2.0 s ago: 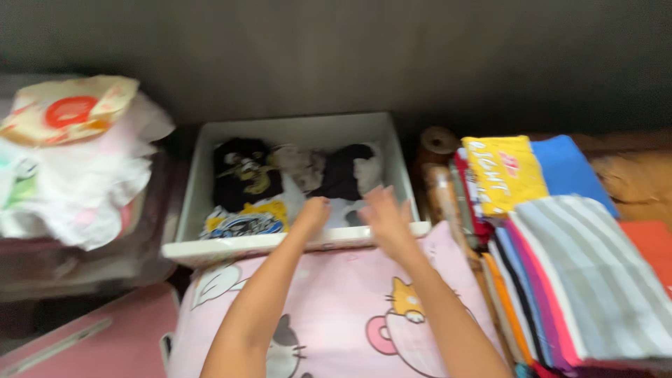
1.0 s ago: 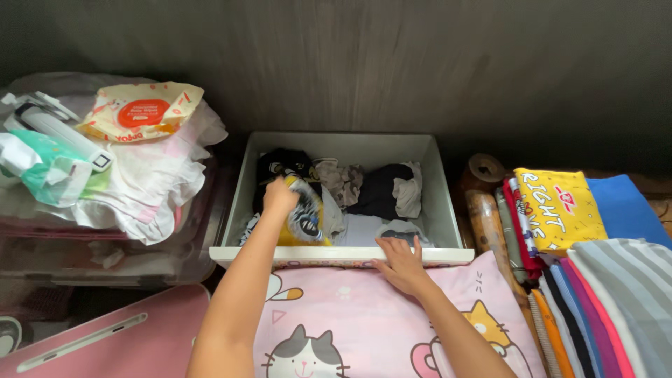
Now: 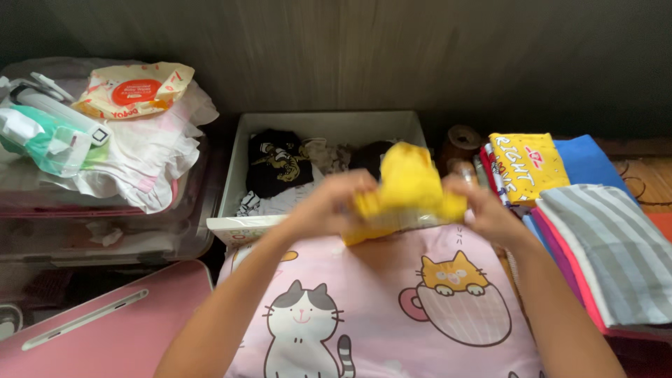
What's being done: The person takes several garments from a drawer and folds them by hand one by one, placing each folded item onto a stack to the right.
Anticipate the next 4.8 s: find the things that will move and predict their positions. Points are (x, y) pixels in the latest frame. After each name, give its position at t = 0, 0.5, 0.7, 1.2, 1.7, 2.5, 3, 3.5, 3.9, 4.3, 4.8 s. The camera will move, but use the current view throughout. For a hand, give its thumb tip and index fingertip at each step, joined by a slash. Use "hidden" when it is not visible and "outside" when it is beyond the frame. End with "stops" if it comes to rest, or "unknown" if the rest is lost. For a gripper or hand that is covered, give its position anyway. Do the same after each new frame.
yellow T-shirt with round Dickies logo: (405, 197) (405, 291) (404, 293) (398, 191) (375, 166) (394, 72) (387, 300) (399, 242) (382, 248) (391, 160) (392, 120)
left hand: (365, 227)/(379, 202) (350, 229)/(348, 243) (374, 220)/(376, 226) (342, 158)/(350, 155) (392, 198)/(393, 179) (379, 19)/outside outside (350, 249)/(369, 228) (355, 248)/(360, 254) (365, 154)/(366, 125) (364, 79)/(358, 52)
right hand: (443, 220)/(436, 204) (443, 229)/(443, 227) (406, 246)/(418, 231) (431, 178)/(407, 144) (404, 167)/(396, 155) (466, 4)/(439, 2) (452, 372)/(425, 367) (462, 209)/(423, 222) (409, 249)/(400, 247) (431, 154)/(425, 129) (440, 83)/(442, 53)

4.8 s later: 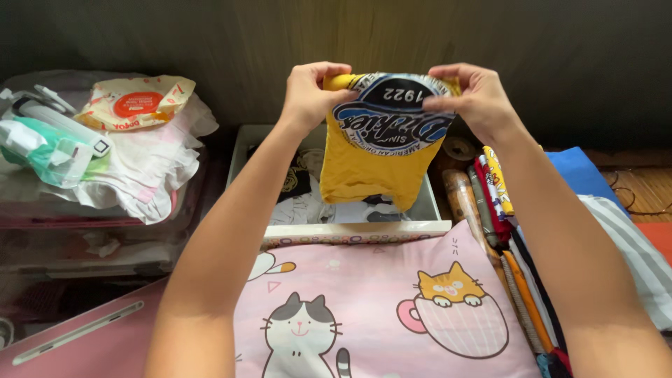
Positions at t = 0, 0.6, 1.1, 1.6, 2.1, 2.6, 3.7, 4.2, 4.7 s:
yellow T-shirt with round Dickies logo: (383, 134) (382, 146) (379, 276) (389, 319) (387, 316) (383, 182) (381, 310) (378, 300) (372, 268)
left hand: (356, 93)/(350, 67) (347, 115)/(338, 110) (341, 349)/(339, 340) (379, 300)/(373, 273) (354, 268)/(327, 249) (350, 184)/(318, 142) (345, 327)/(321, 286) (349, 361)/(364, 307) (341, 257)/(328, 268)
right hand: (430, 98)/(432, 69) (436, 123)/(454, 114) (450, 342)/(411, 317) (387, 306)/(383, 275) (400, 269)/(416, 241) (443, 194)/(455, 156) (430, 312)/(436, 279) (420, 343)/(398, 302) (405, 252)/(412, 241)

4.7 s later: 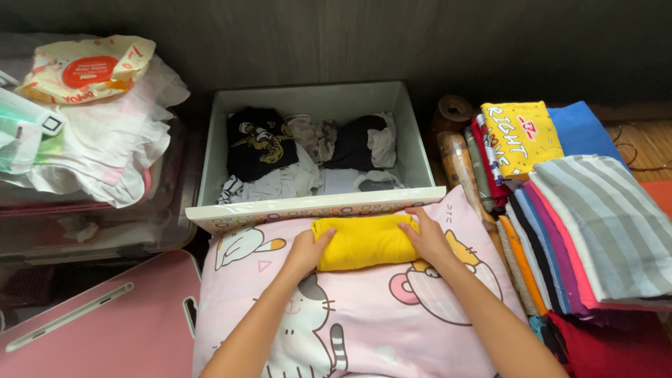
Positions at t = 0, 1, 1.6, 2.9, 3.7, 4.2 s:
yellow T-shirt with round Dickies logo: (366, 242) (382, 288) (370, 235) (368, 256) (405, 246) (382, 296)
left hand: (334, 232)/(321, 243) (341, 239)/(314, 218) (349, 219)/(352, 215) (344, 273)/(344, 263) (350, 220)/(347, 208) (340, 251)/(335, 254)
right hand: (400, 223)/(407, 212) (394, 248)/(401, 212) (401, 202)/(399, 199) (399, 273)/(408, 271) (480, 206)/(481, 193) (415, 243)/(416, 252)

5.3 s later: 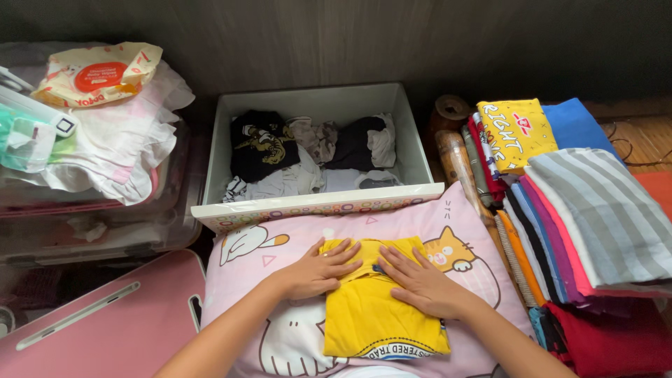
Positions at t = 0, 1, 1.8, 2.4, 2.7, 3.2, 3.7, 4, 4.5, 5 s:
yellow T-shirt with round Dickies logo: (382, 299) (370, 253) (375, 287) (377, 300) (361, 260) (384, 228) (368, 236) (373, 253) (370, 255) (368, 229)
left hand: (333, 281)/(358, 261) (333, 228)/(331, 212) (344, 292)/(335, 292) (358, 324)/(342, 264) (347, 278)/(304, 218) (350, 216)/(351, 214) (343, 218)/(343, 215) (331, 238)/(328, 245) (329, 244)/(321, 246) (301, 213)/(302, 211)
right hand: (393, 291)/(379, 259) (402, 230)/(398, 215) (425, 268)/(406, 264) (361, 285)/(368, 270) (369, 261)/(360, 249) (435, 227)/(440, 212) (376, 204)/(381, 195) (375, 215)/(381, 216) (365, 221)/(369, 217) (367, 217)/(366, 229)

